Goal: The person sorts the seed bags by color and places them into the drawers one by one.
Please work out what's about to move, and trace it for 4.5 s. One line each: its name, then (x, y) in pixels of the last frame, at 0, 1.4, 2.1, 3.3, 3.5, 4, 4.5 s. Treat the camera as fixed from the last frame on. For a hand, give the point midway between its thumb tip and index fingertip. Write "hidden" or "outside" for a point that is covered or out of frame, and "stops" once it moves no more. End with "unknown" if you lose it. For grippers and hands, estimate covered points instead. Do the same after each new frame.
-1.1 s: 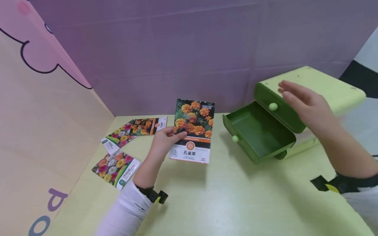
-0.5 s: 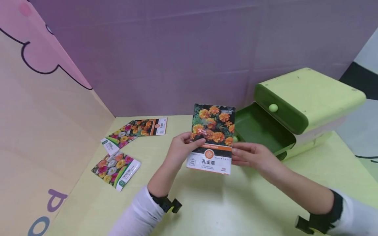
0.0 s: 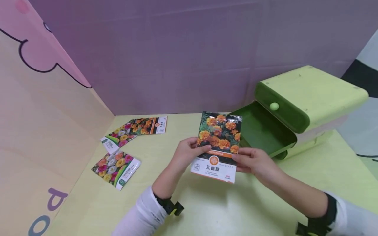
orange marigold seed packet: (217, 146) (239, 134) (254, 126) (259, 128) stops
orange marigold seed packet: (148, 126) (148, 126) (148, 126) (149, 127) (153, 128) (156, 129) (160, 132)
left hand: (210, 145) (169, 118) (159, 120) (160, 126) (161, 125) (162, 130) (161, 128)
right hand: (231, 154) (250, 140) (266, 135) (267, 133) (273, 136) (268, 128) (240, 136)

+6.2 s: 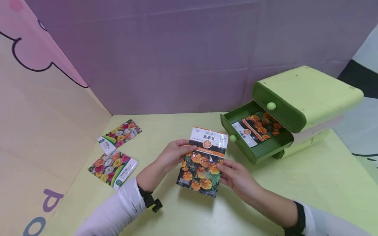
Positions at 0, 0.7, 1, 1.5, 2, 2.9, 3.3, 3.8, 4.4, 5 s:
orange marigold seed packet: (203, 161) (204, 162) (206, 160) (212, 150) (232, 136) (253, 124) (255, 124) (256, 128) stops
left hand: (197, 145) (199, 146) (199, 143) (195, 132) (202, 129) (232, 139) (234, 138) stops
right hand: (215, 162) (217, 162) (218, 161) (225, 152) (246, 139) (262, 128) (266, 125) (267, 121) (275, 129) (274, 105)

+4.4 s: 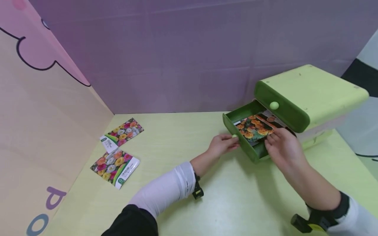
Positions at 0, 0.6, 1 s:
right hand: (278, 128) (277, 104) (299, 83)

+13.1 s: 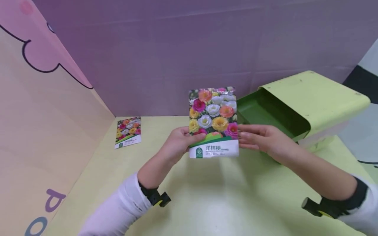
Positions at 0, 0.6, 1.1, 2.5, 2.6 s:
multicolored flower seed packet: (213, 123) (219, 132) (219, 132) hidden hidden
left hand: (205, 134) (211, 142) (211, 141) (116, 124) (104, 132)
right hand: (239, 129) (235, 141) (237, 141) unknown

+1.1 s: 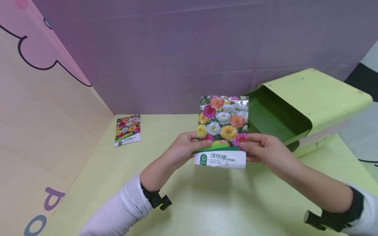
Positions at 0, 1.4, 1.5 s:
left hand: (213, 141) (115, 123) (103, 131)

